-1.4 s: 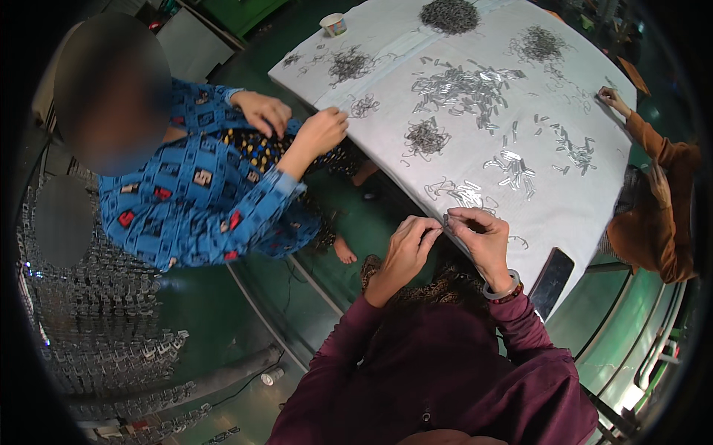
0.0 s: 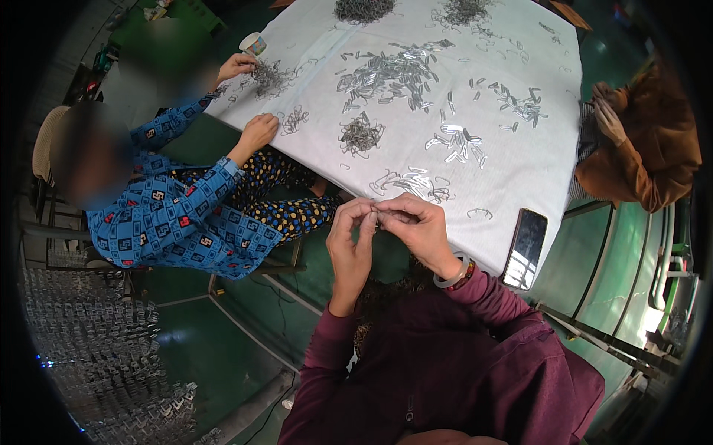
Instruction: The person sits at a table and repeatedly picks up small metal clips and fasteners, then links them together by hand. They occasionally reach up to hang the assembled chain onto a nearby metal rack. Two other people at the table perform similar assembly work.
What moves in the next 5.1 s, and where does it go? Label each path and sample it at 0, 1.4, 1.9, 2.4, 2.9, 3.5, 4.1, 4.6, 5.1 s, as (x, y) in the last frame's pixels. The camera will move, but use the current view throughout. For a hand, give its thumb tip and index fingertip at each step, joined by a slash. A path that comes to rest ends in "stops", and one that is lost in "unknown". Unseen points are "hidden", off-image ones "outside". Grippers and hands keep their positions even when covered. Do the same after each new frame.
bunch of linked metal clips and hooks: (375, 216) (386, 216) (375, 264) (384, 280) (376, 270) (376, 259) (375, 257) (375, 237) (368, 228)
left hand: (370, 214)/(370, 208) (368, 221)/(366, 208) (357, 148)/(357, 146) (385, 164)/(382, 160) (376, 193)/(366, 184) (362, 173)/(364, 169) (365, 165)/(372, 163) (352, 206)/(351, 198) (366, 231)/(362, 224)
right hand: (382, 216)/(377, 202) (394, 217)/(388, 204) (384, 267)/(377, 255) (386, 277)/(379, 267) (383, 272)/(374, 261) (385, 261)/(376, 248) (385, 258)/(376, 246) (382, 241)/(375, 229) (382, 234)/(374, 219)

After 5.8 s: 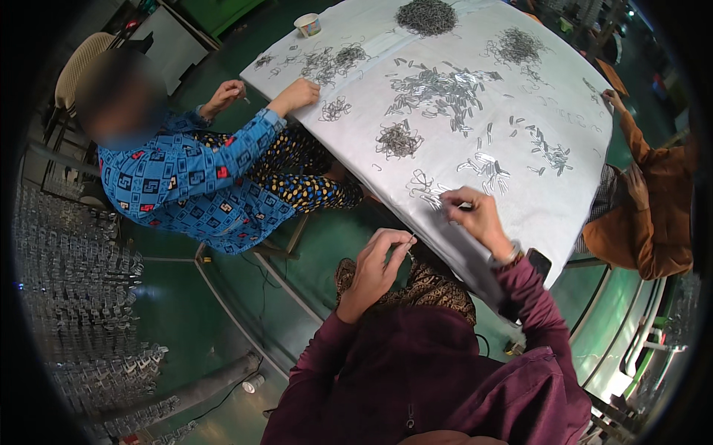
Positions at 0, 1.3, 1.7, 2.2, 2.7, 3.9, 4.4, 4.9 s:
bunch of linked metal clips and hooks: (410, 247) (399, 258) (404, 269) (394, 262) (387, 267) (395, 250) (397, 239) (397, 235)
left hand: (405, 244)/(405, 240) (383, 158)/(379, 158) (379, 147)/(377, 147) (373, 143)/(369, 142) (419, 190)/(419, 186) (381, 174)/(384, 171) (394, 241)/(389, 238) (391, 234)/(392, 231)
right hand: (450, 209)/(444, 199) (404, 262)/(402, 252) (407, 273)/(405, 264) (400, 268)/(398, 257) (394, 270)/(391, 262) (401, 252)/(395, 243) (400, 245)/(398, 233) (404, 244)/(399, 229)

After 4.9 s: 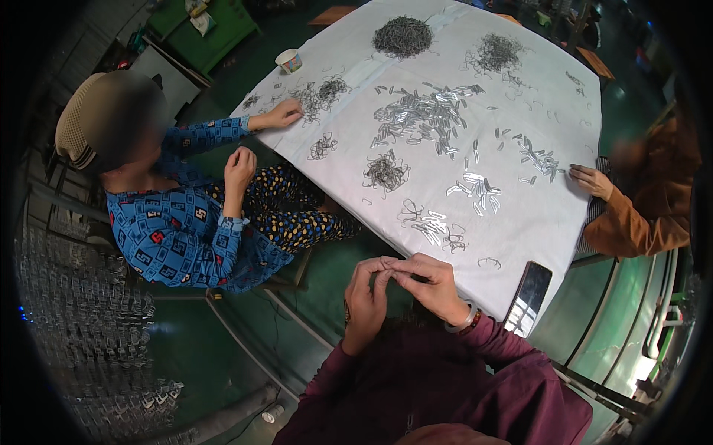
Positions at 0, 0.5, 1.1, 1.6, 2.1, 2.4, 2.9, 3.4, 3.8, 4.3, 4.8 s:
bunch of linked metal clips and hooks: (391, 269) (393, 267) (398, 265) (398, 272) (400, 298) (404, 324) (404, 326) (395, 303) (396, 285) (399, 278) (398, 277)
left hand: (386, 269)/(386, 266) (385, 268)/(385, 268) (391, 275)/(386, 272) (369, 219)/(366, 215) (372, 184)/(368, 183) (460, 230)/(460, 225) (424, 205)/(423, 202) (377, 180)/(377, 177) (381, 246)/(381, 242) (391, 278)/(389, 276) (393, 283)/(393, 281)
right hand: (398, 277)/(392, 264) (463, 192)/(460, 190) (402, 263)/(399, 254) (405, 271)/(402, 263) (405, 302)/(402, 295) (410, 326)/(407, 317) (412, 329)/(407, 320) (401, 305)/(398, 296) (400, 287)/(398, 279) (407, 282)/(404, 264) (484, 204)/(482, 200)

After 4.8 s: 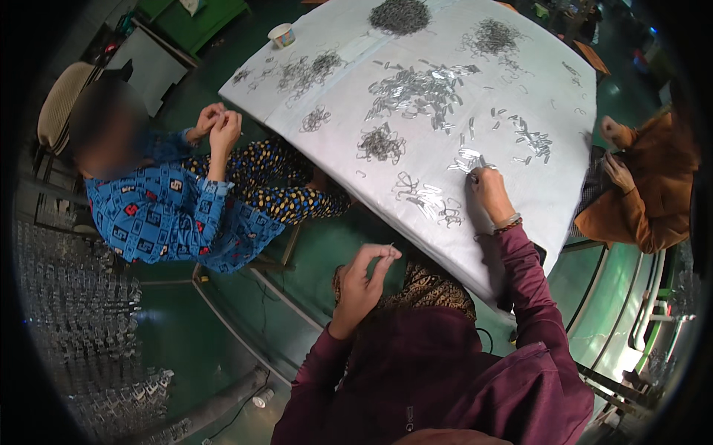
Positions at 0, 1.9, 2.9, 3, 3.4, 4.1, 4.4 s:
bunch of linked metal clips and hooks: (393, 251) (396, 281) (395, 275) (392, 275) (395, 259) (390, 257) (389, 244)
left hand: (388, 258)/(388, 255) (370, 189)/(363, 189) (390, 166)/(386, 164) (382, 160)/(376, 158) (360, 132)/(359, 132) (385, 251)/(382, 246) (383, 244)/(382, 241)
right hand: (477, 180)/(476, 177) (400, 283)/(399, 274) (401, 279)/(400, 268) (400, 279)/(397, 268) (401, 265)/(398, 255) (395, 257)/(392, 245) (395, 252)/(392, 240)

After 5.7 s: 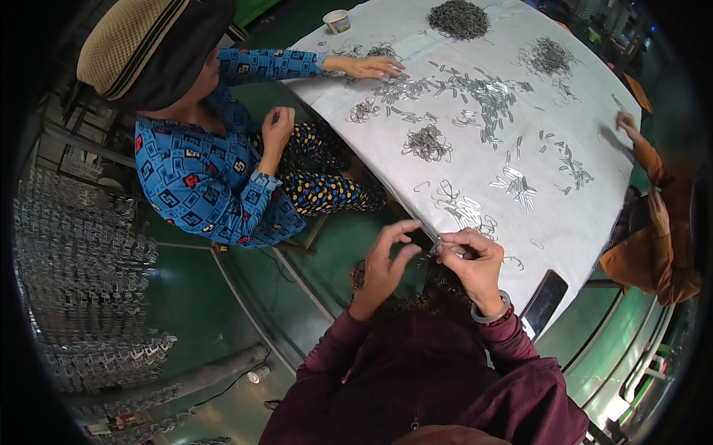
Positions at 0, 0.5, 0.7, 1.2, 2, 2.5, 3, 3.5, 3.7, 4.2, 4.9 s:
bunch of linked metal clips and hooks: (436, 247) (437, 246) (436, 244) (435, 239) (422, 251) (437, 241) (426, 235) (415, 228) (412, 235) (421, 237) (418, 245)
left hand: (417, 242)/(414, 225) (407, 153)/(403, 151) (404, 144)/(401, 141) (428, 241)/(431, 234) (417, 253)/(418, 248) (425, 247)/(426, 243) (421, 243)/(421, 241) (395, 189)/(398, 183) (407, 156)/(407, 153) (404, 178)/(405, 174) (407, 236)/(411, 231)
right hand: (441, 253)/(439, 237) (438, 252)/(437, 236) (440, 250)/(437, 234) (438, 243)/(438, 231) (510, 188)/(499, 181) (444, 241)/(444, 213) (433, 232)/(430, 211) (419, 234)/(417, 220) (418, 239)/(413, 228) (425, 240)/(421, 226) (490, 189)/(485, 179)

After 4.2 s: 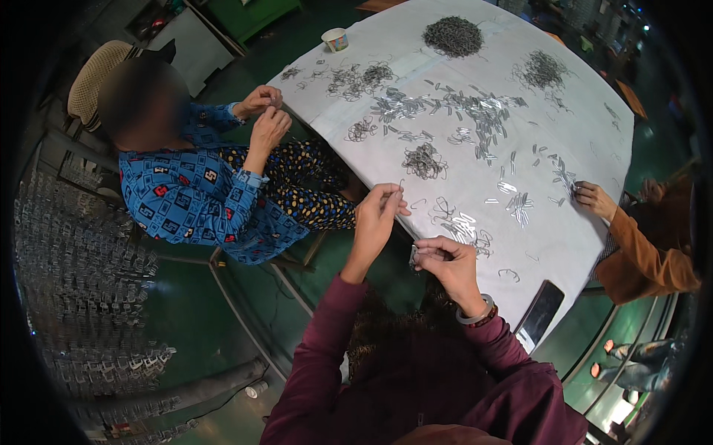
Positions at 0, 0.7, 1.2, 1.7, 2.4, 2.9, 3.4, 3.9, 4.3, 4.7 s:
bunch of linked metal clips and hooks: (414, 256) (411, 264) (419, 266) (417, 252) (406, 259) (412, 258) (413, 255) (412, 260) (399, 256) (410, 246)
left hand: (398, 195)/(399, 191) (400, 255)/(404, 249) (409, 260)/(411, 257) (405, 262)/(406, 255) (392, 159)/(393, 157) (397, 210)/(398, 207) (407, 252)/(405, 248) (405, 258)/(406, 253) (393, 259)/(394, 254) (400, 258)/(401, 255)
right hand: (418, 258)/(415, 244) (487, 206)/(482, 196) (456, 224)/(450, 215) (421, 257)/(419, 240) (409, 265)/(405, 250) (417, 261)/(412, 247) (417, 258)/(415, 240) (518, 189)/(514, 180) (515, 186)/(512, 180) (419, 245)/(414, 227)

